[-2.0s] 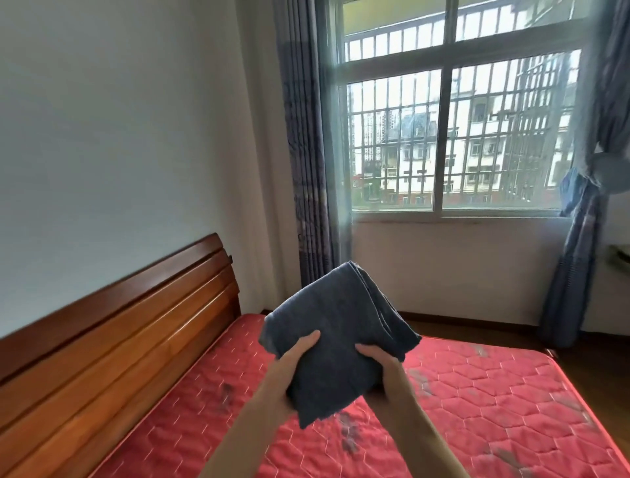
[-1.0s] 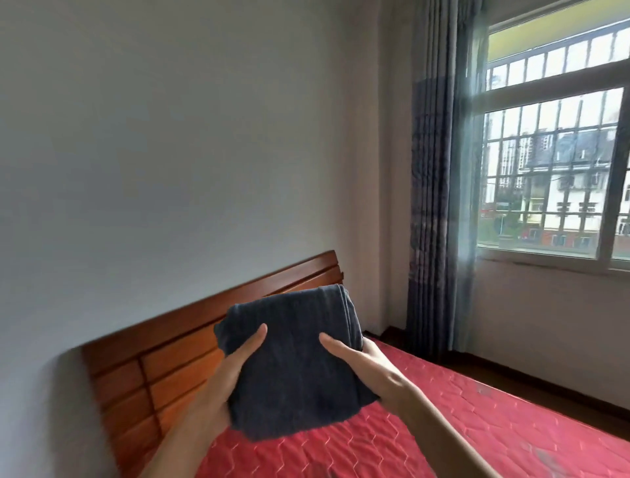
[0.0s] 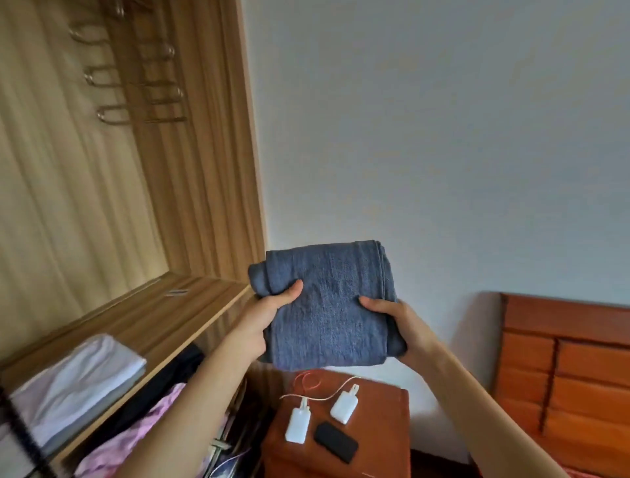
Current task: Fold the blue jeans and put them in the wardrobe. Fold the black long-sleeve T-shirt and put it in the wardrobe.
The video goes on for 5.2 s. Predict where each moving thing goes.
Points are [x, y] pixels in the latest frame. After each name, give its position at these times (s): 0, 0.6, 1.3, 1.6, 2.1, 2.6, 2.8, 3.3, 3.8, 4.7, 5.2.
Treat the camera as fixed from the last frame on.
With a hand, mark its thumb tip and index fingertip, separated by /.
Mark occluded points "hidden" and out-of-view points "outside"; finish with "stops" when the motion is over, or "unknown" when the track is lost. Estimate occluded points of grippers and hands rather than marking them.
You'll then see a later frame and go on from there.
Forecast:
folded blue jeans: [328, 306] [193, 289] [68, 346] [75, 371] [69, 369] [69, 369] [69, 369] [69, 369] [69, 369] hidden hidden
left hand: [309, 284]/[303, 294] [157, 269]/[150, 286] [15, 352]/outside [55, 390]/[10, 398] [75, 383]/[56, 386] [70, 363]/[49, 379] [31, 368]/[25, 376] [30, 372]/[31, 386] outside unknown
right hand: [356, 302]/[353, 302] [211, 274]/[211, 278] [92, 322]/[98, 324] [89, 349]/[95, 331] [96, 379]/[91, 375] [82, 360]/[73, 356] [77, 345]/[69, 351] [72, 355]/[58, 364] [29, 445]/[0, 459] unknown

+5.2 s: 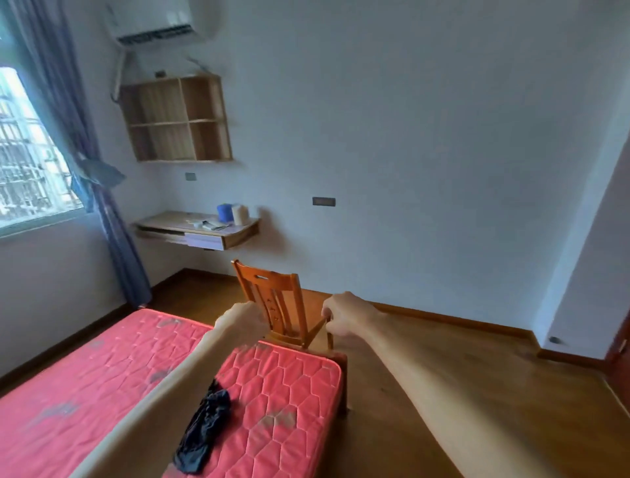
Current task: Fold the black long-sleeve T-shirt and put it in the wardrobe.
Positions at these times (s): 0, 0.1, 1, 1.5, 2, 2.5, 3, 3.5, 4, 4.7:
black long-sleeve T-shirt: [204, 429] [204, 429] [204, 429] [204, 429] [188, 417] [188, 407] [161, 330] [170, 303] [135, 297] [33, 340]
left hand: [269, 327]/[265, 333] [257, 321]/[256, 330] [171, 301]/[176, 306] [151, 357]/[154, 366] [203, 439]/[199, 436] [178, 419]/[178, 421] [98, 315]/[105, 316] [100, 252]/[125, 279] [95, 251]/[103, 250] outside
right hand: [329, 324]/[324, 319] [317, 315]/[312, 310] [216, 289]/[212, 289] [202, 337]/[201, 336] [216, 399]/[217, 392] [223, 381]/[229, 384] [186, 286]/[190, 296] [130, 222]/[131, 236] [151, 280]/[141, 283] [102, 268]/[103, 272]

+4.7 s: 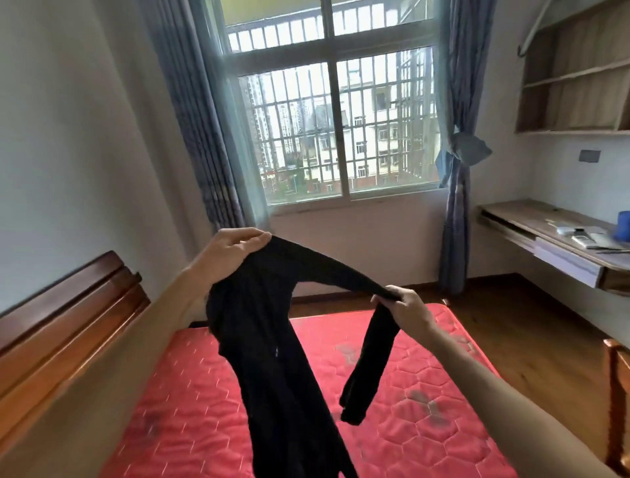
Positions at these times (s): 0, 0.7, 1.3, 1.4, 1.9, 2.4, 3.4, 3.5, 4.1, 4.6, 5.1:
black long-sleeve T-shirt: [276, 360] [327, 377] [413, 352] [423, 360] [422, 426] outside outside outside outside outside outside
left hand: [271, 236]/[278, 242] [319, 277]/[306, 254] [353, 333]/[345, 329] [347, 319]/[333, 317] [278, 416]/[259, 397] [134, 463]/[126, 464] outside outside [253, 466]/[249, 467] outside/[257, 468] outside
right hand: [376, 300]/[374, 306] [318, 291]/[317, 282] [481, 247]/[474, 235] [497, 250]/[495, 242] [525, 305]/[523, 295] [569, 415]/[522, 380] outside outside [355, 440]/[359, 444] [361, 457]/[365, 449] outside

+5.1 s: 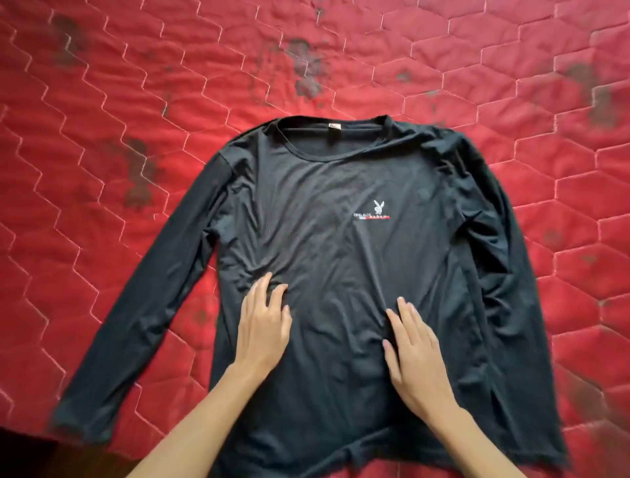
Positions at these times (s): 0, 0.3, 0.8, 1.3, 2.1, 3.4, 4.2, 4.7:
black long-sleeve T-shirt: [345, 291] [345, 291] [346, 291] [333, 319] [320, 317] [459, 275] [420, 298] [356, 296]
left hand: [283, 312]/[281, 290] [262, 428]/[253, 399] [240, 443]/[223, 460] outside [401, 464]/[408, 432] outside outside [323, 175]/[333, 185]
right hand: [389, 342]/[391, 313] [425, 434]/[439, 405] [461, 453]/[469, 465] outside [550, 456]/[574, 461] outside outside [456, 273]/[454, 260]

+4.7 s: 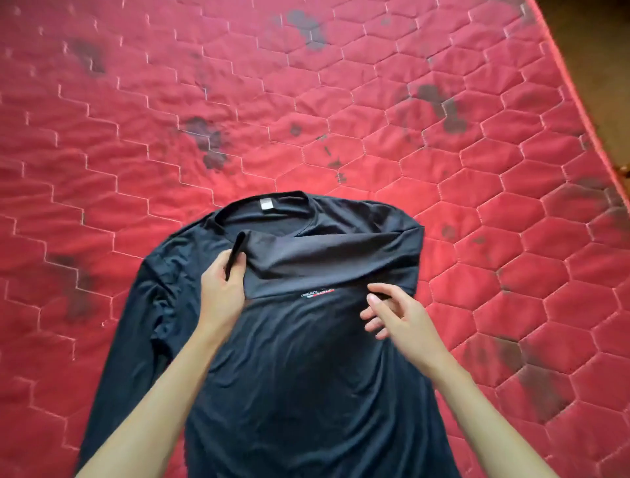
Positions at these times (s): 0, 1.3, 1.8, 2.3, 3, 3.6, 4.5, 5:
black long-sleeve T-shirt: [300, 345] [280, 333] [284, 334] [287, 328] [285, 328] [293, 327] [146, 394] [181, 375]
left hand: [241, 254]/[252, 261] [139, 288]/[170, 268] unknown
right hand: [369, 300]/[366, 288] [399, 261]/[401, 250] [314, 304]/[316, 288] [375, 266]/[377, 250] [367, 284]/[363, 271] [231, 338]/[230, 311] outside [42, 335]/[23, 334]

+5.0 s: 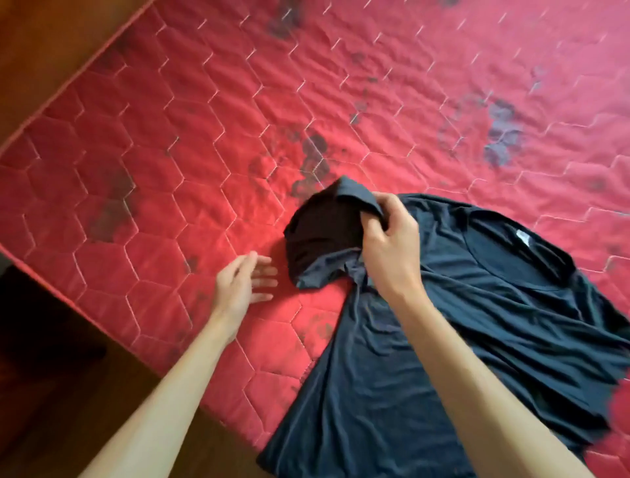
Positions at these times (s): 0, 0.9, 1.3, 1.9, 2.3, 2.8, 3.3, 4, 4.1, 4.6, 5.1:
black long-sleeve T-shirt: [443, 345] [454, 370] [446, 378] [456, 399] [475, 463] [515, 394] [482, 314] [466, 339] [472, 344] outside [487, 320]
left hand: [253, 255]/[270, 263] [384, 278]/[373, 269] [344, 354]/[340, 327] [326, 477]/[321, 462] outside/[294, 472] [372, 289]/[387, 287] [446, 192]/[430, 181] [378, 309]/[367, 310] [391, 313]/[384, 315] [530, 160]/[528, 161] [369, 307]/[359, 306]
right hand: [365, 214]/[355, 202] [590, 406]/[615, 422] outside outside outside outside [619, 339]/[618, 344] [585, 439]/[581, 462] [595, 435]/[585, 445] outside [610, 422]/[598, 433]

